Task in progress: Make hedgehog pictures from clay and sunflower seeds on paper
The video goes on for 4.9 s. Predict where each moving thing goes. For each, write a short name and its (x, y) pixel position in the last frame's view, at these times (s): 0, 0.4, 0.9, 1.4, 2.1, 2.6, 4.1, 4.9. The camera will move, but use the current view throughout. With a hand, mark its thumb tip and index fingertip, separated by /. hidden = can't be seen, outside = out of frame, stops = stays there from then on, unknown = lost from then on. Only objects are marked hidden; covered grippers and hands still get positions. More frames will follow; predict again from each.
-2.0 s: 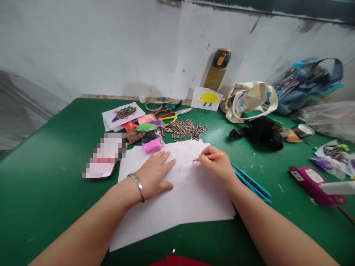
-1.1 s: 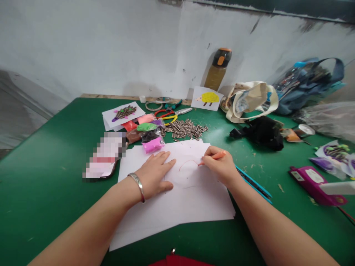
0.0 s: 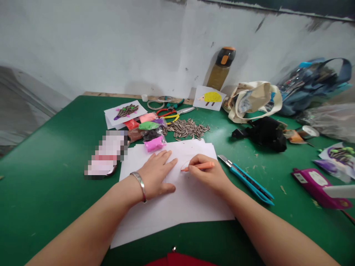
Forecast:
orange marker pen: (198, 167) (198, 168) (198, 167) (201, 167) (210, 162) (214, 160) (216, 156) (198, 167)
right hand: (193, 168)/(190, 170) (192, 169)/(190, 171) (192, 169)/(190, 171) (196, 169)/(195, 171) (204, 165)/(205, 168) (207, 161)/(207, 164) (209, 157)/(210, 161) (191, 169)/(190, 169)

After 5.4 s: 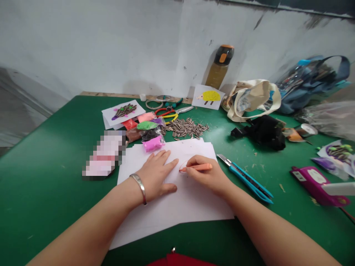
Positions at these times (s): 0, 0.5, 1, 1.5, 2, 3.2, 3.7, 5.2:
orange marker pen: (196, 168) (199, 169) (208, 164) (213, 160) stops
right hand: (188, 170)/(188, 171) (193, 172)/(193, 173) (201, 167)/(202, 170) (206, 163)/(205, 165) (207, 159)/(207, 162) stops

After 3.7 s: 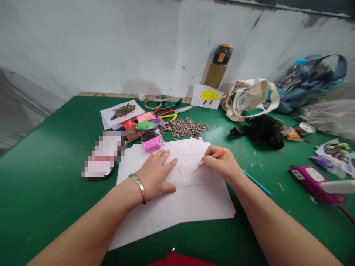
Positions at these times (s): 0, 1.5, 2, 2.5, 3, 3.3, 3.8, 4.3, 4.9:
orange marker pen: (213, 157) (212, 158) (196, 169) (195, 169) (193, 171) (193, 173) (196, 171) stops
right hand: (207, 159)/(206, 162) (205, 159)/(206, 163) (188, 170)/(187, 170) (188, 170)/(186, 172) (186, 172)/(184, 174) (186, 173)/(185, 176) (190, 171)/(189, 175) stops

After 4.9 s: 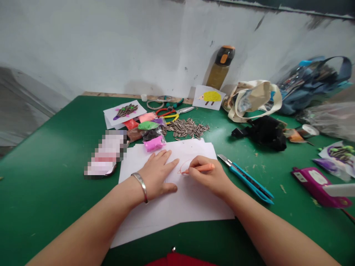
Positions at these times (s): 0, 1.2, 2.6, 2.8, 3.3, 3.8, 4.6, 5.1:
orange marker pen: (199, 169) (202, 167) (208, 160) (203, 168) (204, 166) (204, 167) (207, 165) (196, 170)
right hand: (193, 170)/(192, 174) (197, 169)/(196, 172) (202, 157)/(196, 161) (198, 167)/(195, 172) (200, 166)/(198, 171) (199, 168)/(197, 172) (202, 165)/(202, 170) (190, 169)/(186, 170)

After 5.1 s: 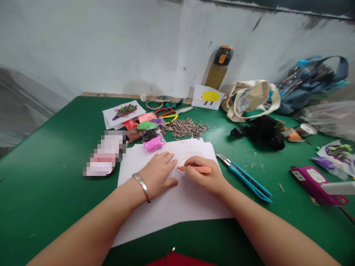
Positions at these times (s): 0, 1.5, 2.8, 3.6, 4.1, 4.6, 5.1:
orange marker pen: (195, 169) (195, 169) (209, 152) (212, 144) (211, 148) stops
packet of magenta-pink clay: (154, 143) (154, 143) (154, 143) (154, 143) (158, 143) (169, 148) (174, 155)
left hand: (177, 181)/(178, 169) (177, 180)/(179, 170) (173, 178)/(176, 164) (168, 156)/(171, 151) (157, 146)/(159, 139) (172, 151)/(172, 143) (181, 159)/(182, 148)
right hand: (189, 169)/(185, 169) (192, 168)/(188, 171) (204, 149)/(200, 145) (205, 153)/(203, 146) (204, 153)/(203, 148) (205, 151)/(199, 140) (188, 150)/(184, 148)

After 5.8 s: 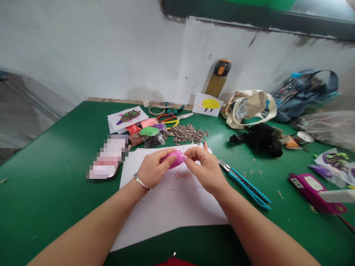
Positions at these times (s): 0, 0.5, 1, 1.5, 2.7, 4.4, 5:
packet of magenta-pink clay: (175, 158) (176, 160) (163, 146) (169, 156) (175, 173) (175, 170) (164, 152)
left hand: (176, 155)/(179, 151) (181, 159)/(181, 155) (160, 140)/(161, 149) (169, 146)/(167, 157) (181, 159)/(180, 169) (180, 156)/(176, 168) (164, 142)/(161, 152)
right hand: (187, 159)/(185, 158) (189, 158)/(186, 160) (216, 140)/(212, 139) (206, 149)/(201, 147) (184, 171)/(179, 167) (183, 167)/(182, 170) (198, 147)/(196, 145)

